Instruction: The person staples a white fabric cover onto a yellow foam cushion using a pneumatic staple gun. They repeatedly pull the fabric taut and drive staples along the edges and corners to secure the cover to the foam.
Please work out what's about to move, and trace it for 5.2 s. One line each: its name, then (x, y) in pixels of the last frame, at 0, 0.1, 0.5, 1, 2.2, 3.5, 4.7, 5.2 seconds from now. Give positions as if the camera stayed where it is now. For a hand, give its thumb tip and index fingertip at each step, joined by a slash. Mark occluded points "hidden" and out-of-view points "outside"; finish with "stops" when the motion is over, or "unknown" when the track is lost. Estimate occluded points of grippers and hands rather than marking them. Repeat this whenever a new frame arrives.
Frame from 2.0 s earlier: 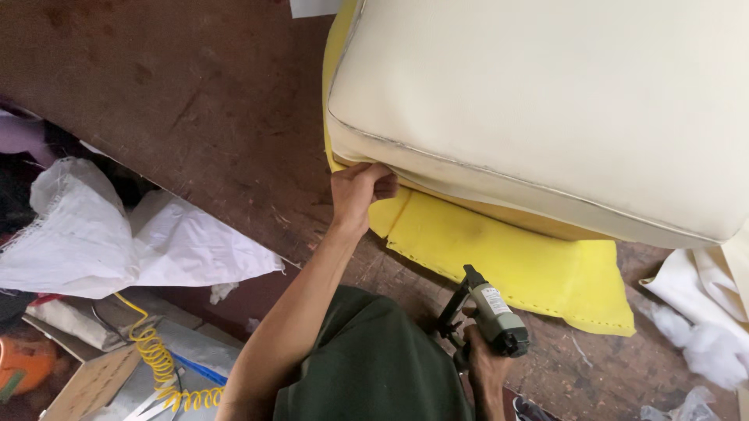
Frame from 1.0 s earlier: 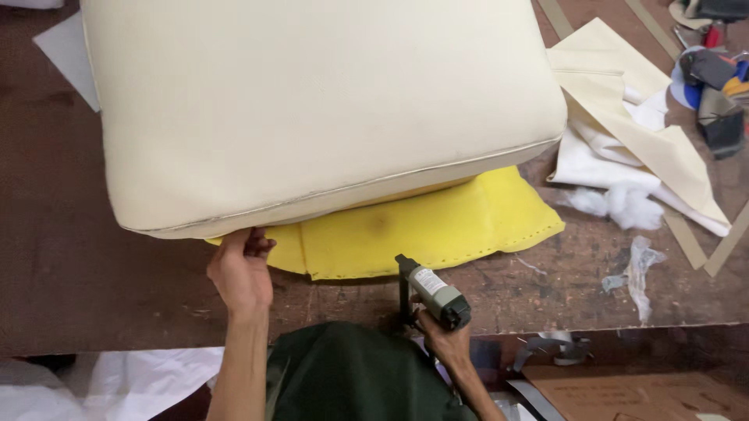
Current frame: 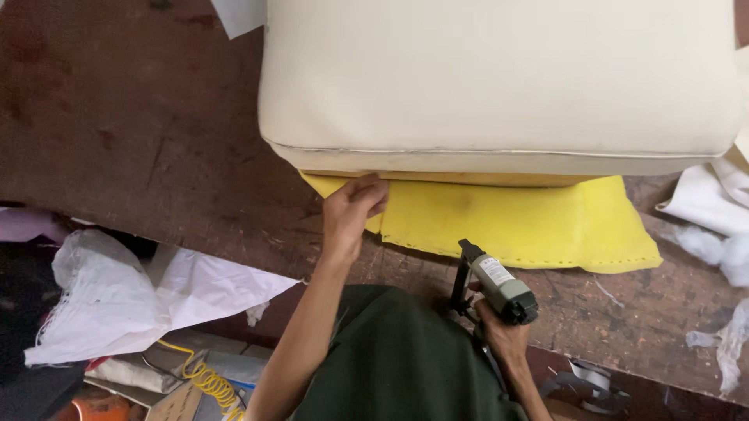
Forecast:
pneumatic staple gun: (494, 282) (496, 283) (496, 285) (452, 272) (403, 238) (395, 226) (398, 233) (394, 254)
white fabric cushion cover: (497, 64) (497, 62) (497, 76) (491, 88) (464, 103) (463, 99) (456, 103) (444, 119)
left hand: (381, 188)/(380, 183) (382, 174)/(386, 174) (384, 170)/(396, 176) (372, 191)/(371, 189) (358, 187)/(359, 178) (358, 187)/(359, 178) (348, 186)/(349, 180) (343, 180)/(338, 177)
right hand: (480, 304)/(483, 285) (481, 304)/(480, 286) (481, 306)/(479, 289) (443, 288)/(448, 285) (396, 244)/(408, 225) (392, 240)/(405, 213) (394, 242)/(406, 221) (387, 261)/(398, 242)

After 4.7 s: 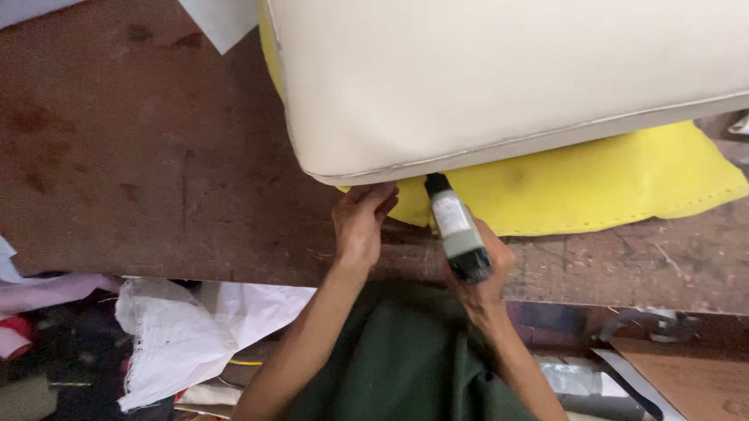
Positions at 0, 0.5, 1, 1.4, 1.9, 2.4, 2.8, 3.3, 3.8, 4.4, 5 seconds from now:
pneumatic staple gun: (455, 226) (454, 249) (426, 229) (417, 227) (406, 228) (406, 228) (388, 233) (376, 242) (377, 234) (392, 232) (380, 228)
white fabric cushion cover: (491, 64) (480, 86) (426, 95) (412, 99) (393, 108) (389, 101) (390, 97) (395, 99) (428, 109) (465, 104) (465, 104)
left hand: (385, 184)/(384, 176) (379, 178)/(372, 176) (377, 172)/(373, 179) (377, 173)/(373, 178) (376, 176)/(371, 186) (373, 179)/(370, 186) (362, 185)/(365, 181) (364, 187)/(370, 176) (345, 195)/(351, 193) (353, 201)/(342, 165) (345, 211)/(341, 170)
right hand: (452, 236)/(462, 211) (448, 257)/(457, 235) (417, 241)/(429, 227) (408, 237)/(419, 228) (397, 242)/(409, 230) (398, 243)/(410, 229) (382, 249)/(392, 236) (373, 258)/(384, 234) (367, 247)/(376, 233) (375, 251)/(383, 244) (365, 244)/(377, 239)

